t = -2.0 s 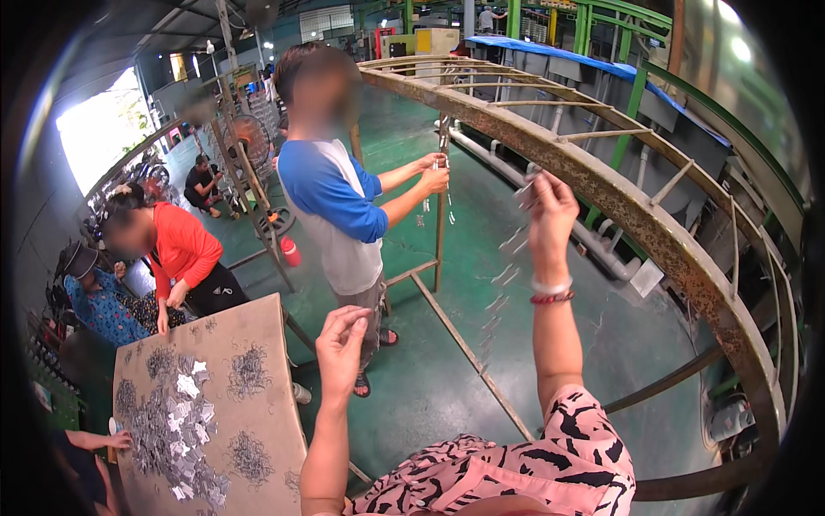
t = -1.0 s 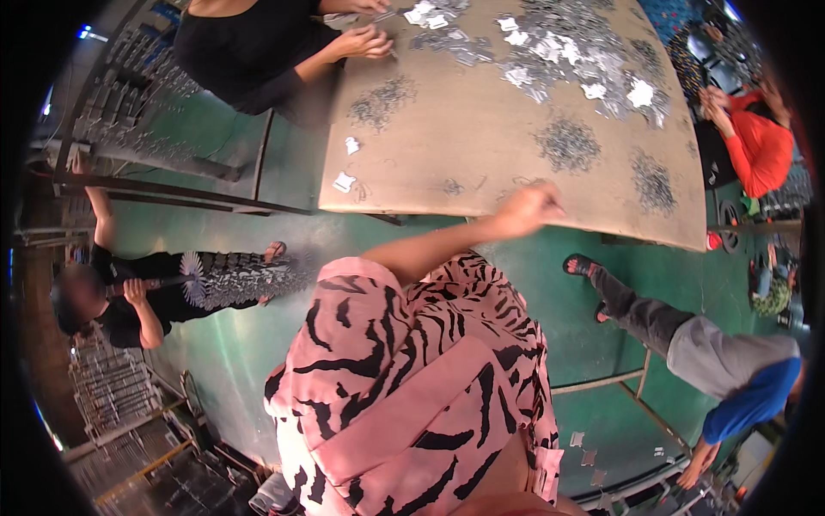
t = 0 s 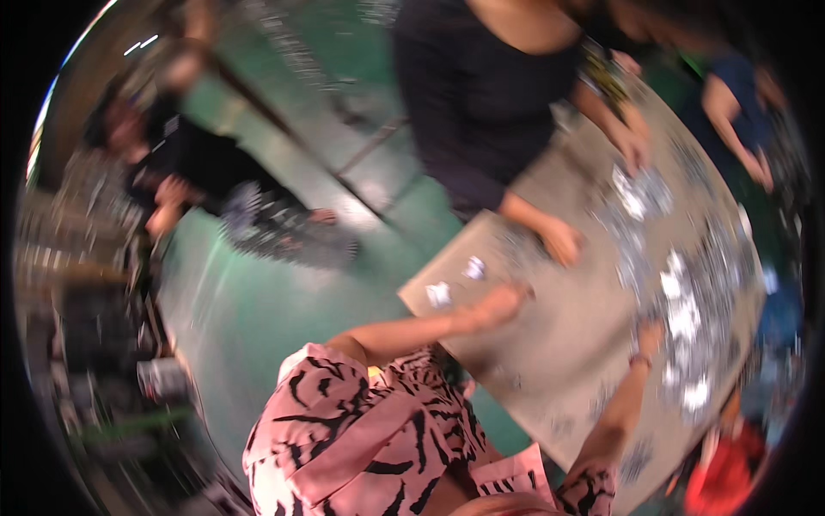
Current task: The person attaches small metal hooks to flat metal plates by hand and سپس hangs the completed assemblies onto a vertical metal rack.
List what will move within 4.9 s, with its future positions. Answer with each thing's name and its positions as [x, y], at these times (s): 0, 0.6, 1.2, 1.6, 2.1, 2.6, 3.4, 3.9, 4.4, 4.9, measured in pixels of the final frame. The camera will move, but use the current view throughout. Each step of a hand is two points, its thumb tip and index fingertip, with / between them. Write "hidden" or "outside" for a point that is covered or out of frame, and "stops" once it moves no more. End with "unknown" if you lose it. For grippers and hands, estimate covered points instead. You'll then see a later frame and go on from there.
chain of metal plates and wire hooks: hidden hidden [572, 351] [568, 370] [584, 387] [559, 373] [593, 407] [611, 409] [618, 402] [592, 430]
flat notched metal plate: hidden hidden hidden hidden hidden hidden [637, 381] [630, 403] [635, 396] [618, 416]
left hand: [514, 299]/[524, 295] [548, 364]/[550, 358] [528, 370]/[527, 367] [581, 368]/[580, 361] [591, 381]/[590, 376] [557, 376]/[556, 373] [606, 401]/[605, 394] [561, 348]/[565, 338] [524, 280]/[527, 272] [629, 414]/[630, 405]
right hand: [639, 318]/[654, 318] [606, 336]/[616, 329] [570, 358]/[576, 342] [581, 358]/[577, 353] [587, 392]/[584, 384] [632, 352]/[635, 348] [634, 395]/[647, 381] [630, 415]/[639, 409] [633, 406]/[640, 400] [615, 423]/[626, 416]

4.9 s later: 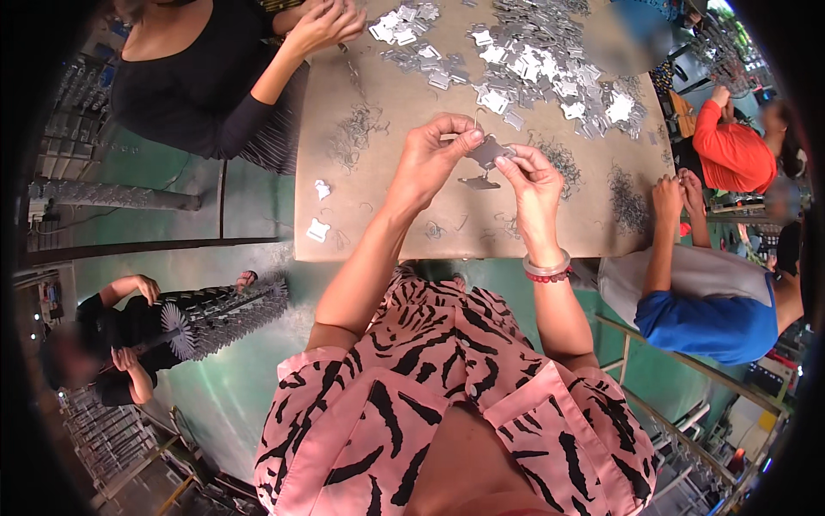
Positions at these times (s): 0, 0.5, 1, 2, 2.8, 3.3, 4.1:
chain of metal plates and wire hooks: [480, 182] [463, 158] [446, 166] [467, 184] [457, 140] [478, 140] [473, 142]
flat notched metal plate: hidden hidden [501, 127] [498, 153] [482, 118] [487, 110] hidden
left hand: [481, 136]/[481, 133] [451, 151]/[451, 150] [441, 164]/[440, 160] [446, 173]/[444, 156] [375, 113]/[372, 111] [482, 87]/[486, 87] [466, 148]/[455, 151]
right hand: [498, 160]/[502, 148] [508, 152]/[502, 133] [508, 129]/[510, 121] [508, 163]/[515, 152] [497, 128]/[505, 118] [498, 124]/[504, 115] [496, 113]/[506, 101]

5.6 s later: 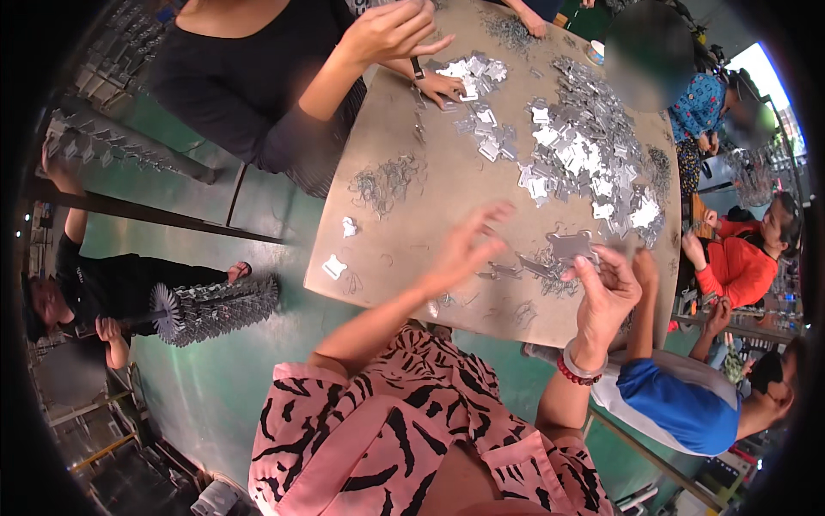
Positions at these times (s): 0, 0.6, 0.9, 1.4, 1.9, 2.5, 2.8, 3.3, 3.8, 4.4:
chain of metal plates and wire hooks: [531, 267] [540, 240] [530, 243] [519, 251] [529, 213] [550, 239] [548, 256] [579, 257] [641, 404] [591, 456]
flat notched metal plate: [570, 246] [570, 222] [559, 217] [548, 220] hidden hidden hidden hidden hidden hidden
flat notched metal plate: hidden hidden hidden hidden hidden [574, 171] [613, 201] [647, 246] [706, 451] [644, 475]
left hand: [507, 235]/[510, 214] [422, 181]/[424, 177] [532, 192]/[533, 187] [557, 201]/[553, 197] [516, 210]/[504, 206] [548, 223]/[546, 216] [563, 227]/[562, 222] [540, 244]/[540, 220] [478, 168]/[480, 162] [491, 262]/[488, 258]
right hand: [579, 260]/[591, 247] [578, 236]/[588, 221] [569, 231]/[577, 217] [555, 235]/[562, 222] [542, 195]/[548, 193] [571, 181]/[578, 164] [609, 222]/[624, 176] [666, 254]/[676, 248] [706, 456]/[708, 459] [653, 483]/[656, 478]

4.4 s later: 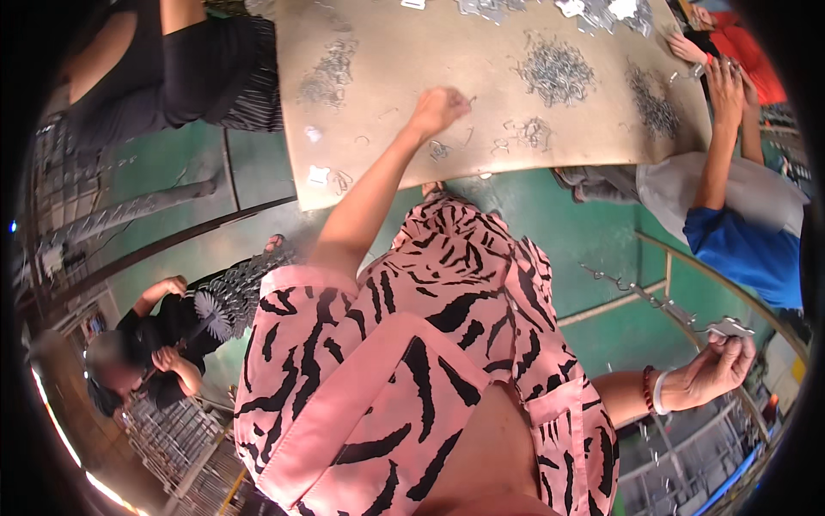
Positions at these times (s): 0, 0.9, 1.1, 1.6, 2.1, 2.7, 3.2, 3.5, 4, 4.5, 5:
chain of metal plates and wire hooks: [660, 304] [553, 243] [558, 232] [586, 230] [605, 228] [626, 221] hidden hidden hidden [530, 167] [546, 180]
flat notched metal plate: [730, 329] [649, 277] [644, 275] [619, 240] [627, 213] hidden hidden hidden hidden hidden hidden
flat notched metal plate: hidden hidden hidden hidden hidden hidden hidden hidden [492, 60] [536, 121] [556, 133]
left hand: [466, 107]/[462, 104] [336, 101]/[329, 99] [334, 95]/[335, 95] [321, 69]/[318, 67] [638, 201]/[642, 201] [614, 222]/[615, 220] [543, 215]/[548, 212] [526, 203]/[532, 197] [524, 185]/[527, 180] [527, 162]/[527, 157] [537, 171]/[530, 162]
right hand: [741, 341]/[744, 333] [656, 280]/[657, 274] [652, 269]/[657, 266] [630, 242]/[636, 236] [634, 217]/[637, 210] [657, 218]/[646, 209] [503, 21]/[499, 15] [483, 22]/[495, 7] [509, 61]/[507, 65] [547, 139]/[550, 138] [569, 141]/[565, 139]

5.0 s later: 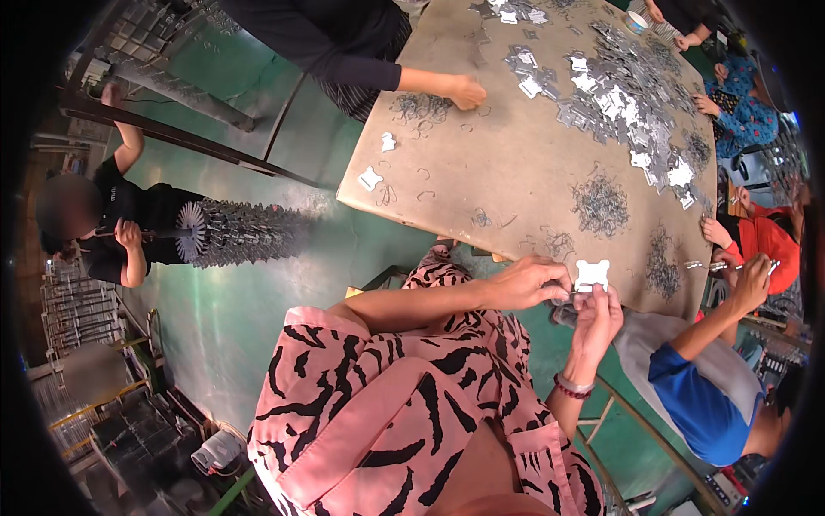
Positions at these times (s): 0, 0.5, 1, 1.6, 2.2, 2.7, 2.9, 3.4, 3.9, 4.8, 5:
chain of metal plates and wire hooks: [567, 307] [548, 276] [545, 294] [564, 311] [564, 300] [566, 321] [572, 320] hidden hidden [583, 312] [574, 314]
flat notched metal plate: [592, 275] [580, 290] [583, 316] [605, 332] [584, 310] [584, 315] [584, 316] hidden hidden hidden hidden
flat notched metal plate: hidden hidden hidden hidden hidden hidden hidden hidden hidden [604, 267] [605, 284]
left hand: [565, 297]/[562, 288] [514, 170]/[519, 161] [468, 153]/[467, 152] [466, 126]/[464, 123] [556, 212]/[553, 210] [595, 303]/[595, 300] [598, 303]/[596, 305] [531, 330]/[540, 327] [521, 318]/[533, 309] [571, 296]/[572, 293] [575, 305]/[575, 298]
right hand: [599, 285]/[596, 283] [583, 307]/[591, 300] [586, 326]/[597, 318] [609, 339]/[622, 329] [589, 321]/[599, 314] [584, 326]/[593, 318] [583, 328]/[594, 319] [583, 178]/[584, 172] [570, 138]/[572, 129] [611, 277]/[617, 268] [610, 289]/[613, 285]

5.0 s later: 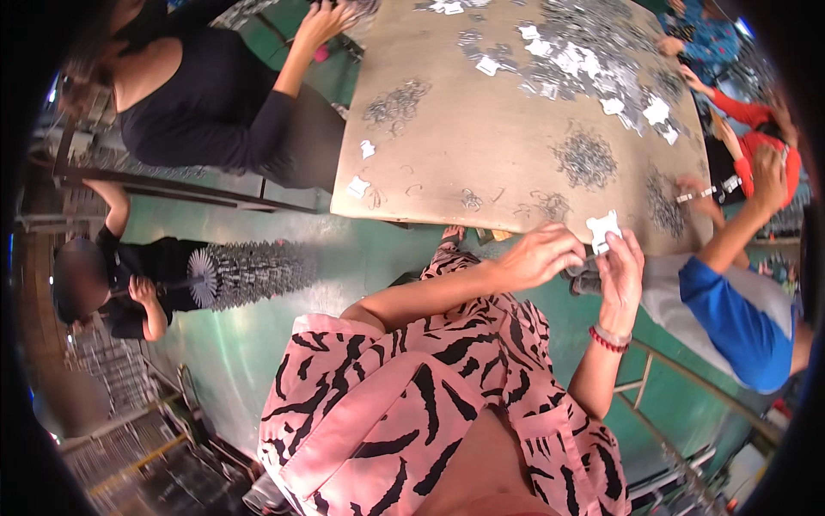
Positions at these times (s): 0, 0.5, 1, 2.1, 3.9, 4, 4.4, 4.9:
chain of metal plates and wire hooks: [580, 268] [535, 233] [567, 248] [602, 252] [557, 199] [545, 192] [532, 198] hidden
flat notched metal plate: [603, 231] [595, 250] [597, 257] [626, 246] hidden hidden hidden hidden
flat notched metal plate: hidden hidden hidden hidden hidden hidden [544, 61] [574, 106]
left hand: [578, 259]/[577, 252] [516, 186]/[512, 153] [388, 128]/[388, 117] [635, 225]/[632, 228] [587, 285]/[592, 269] [581, 294]/[587, 279] [564, 273]/[585, 257] [567, 232]/[573, 232]
right hand: [610, 234]/[612, 229] [592, 254]/[605, 253] [591, 255]/[606, 261] [620, 254]/[633, 241] [652, 181]/[641, 175] [635, 162]/[629, 152] [534, 65]/[541, 58] [581, 109]/[574, 99]

